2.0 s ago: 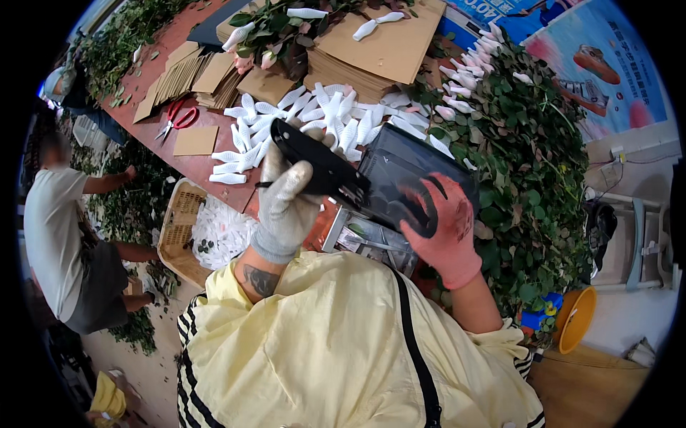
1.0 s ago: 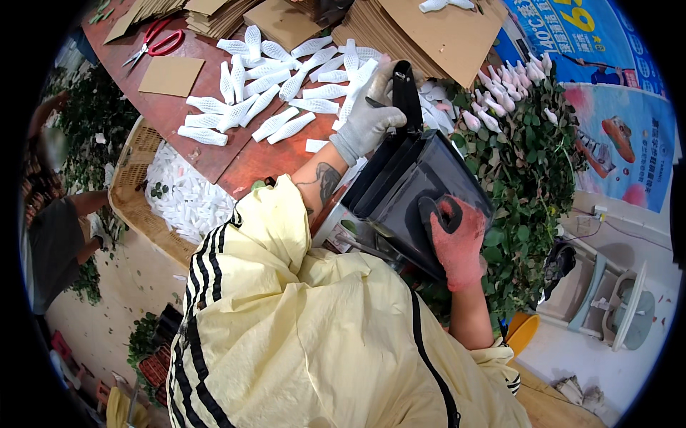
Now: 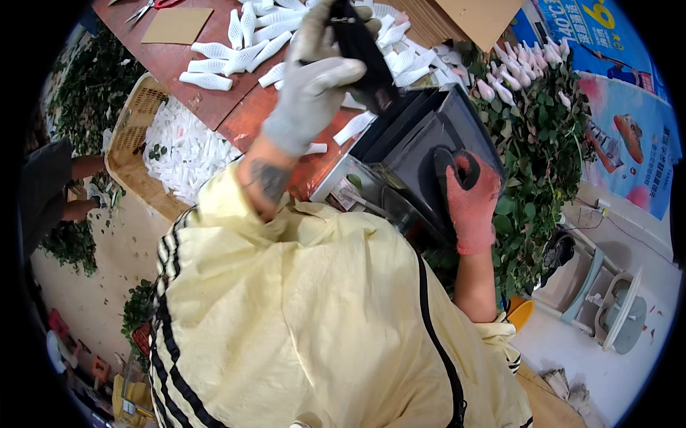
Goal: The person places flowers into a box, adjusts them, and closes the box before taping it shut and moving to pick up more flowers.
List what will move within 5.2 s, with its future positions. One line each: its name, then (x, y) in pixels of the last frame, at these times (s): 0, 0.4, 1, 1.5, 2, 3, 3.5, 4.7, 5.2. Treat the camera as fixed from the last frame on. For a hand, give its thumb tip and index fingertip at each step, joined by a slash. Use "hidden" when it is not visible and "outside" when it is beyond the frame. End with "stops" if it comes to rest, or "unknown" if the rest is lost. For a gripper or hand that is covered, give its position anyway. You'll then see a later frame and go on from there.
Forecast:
black stapler: (362, 56) (341, 109) (369, 127) (346, 116) (583, 296) (508, 238) (499, 230) (487, 214) (485, 221)
dark gray wrapped flower box: (429, 160) (436, 159) (438, 158) (442, 164) (496, 215) (441, 167) stops
left hand: (369, 65)/(347, 1) (354, 142)/(320, 49) (372, 107)/(372, 66) (308, 101)/(314, 19) (502, 350)/(576, 380) (468, 179)/(461, 156) (466, 169)/(459, 154) (465, 164)/(462, 149) (467, 165)/(464, 150)
right hand: (444, 168)/(461, 153) (446, 167)/(461, 153) (441, 162)/(456, 153) (418, 157)/(432, 153) (450, 235)/(475, 188) (500, 271)/(525, 234) (502, 265)/(507, 227) (491, 245)/(494, 223) (481, 252)/(493, 235)

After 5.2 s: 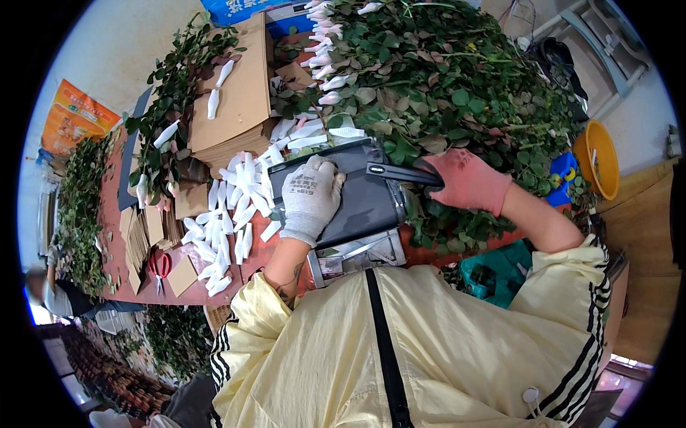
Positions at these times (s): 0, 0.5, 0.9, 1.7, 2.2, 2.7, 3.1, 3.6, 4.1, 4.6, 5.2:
black stapler: (405, 175) (448, 176) (312, 248) (245, 247) (245, 252) (246, 257) (231, 260) hidden hidden hidden hidden
dark gray wrapped flower box: (341, 193) (342, 192) (322, 194) (333, 193) (332, 194) (334, 200) (325, 193) (335, 200) (343, 198) stops
left hand: (342, 175)/(332, 171) (347, 181)/(335, 164) (320, 262)/(281, 211) (255, 242)/(234, 226) unknown
right hand: (434, 193)/(429, 170) (466, 191)/(469, 167) (376, 256)/(357, 228) (352, 238)/(348, 212) (345, 241)/(344, 216) (345, 230)/(353, 203) (337, 199)/(335, 194) (350, 226)/(352, 205) (560, 211)/(559, 205) (555, 180)/(551, 188) (559, 200)/(557, 205)

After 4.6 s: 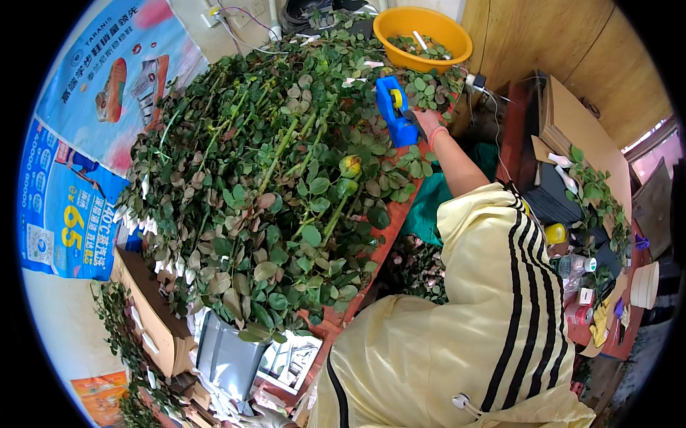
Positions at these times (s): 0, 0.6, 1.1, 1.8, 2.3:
right hand: (406, 109)/(412, 117) (422, 127)/(427, 130) (417, 128)/(417, 125) (220, 333)/(211, 331) (221, 325)/(203, 315)

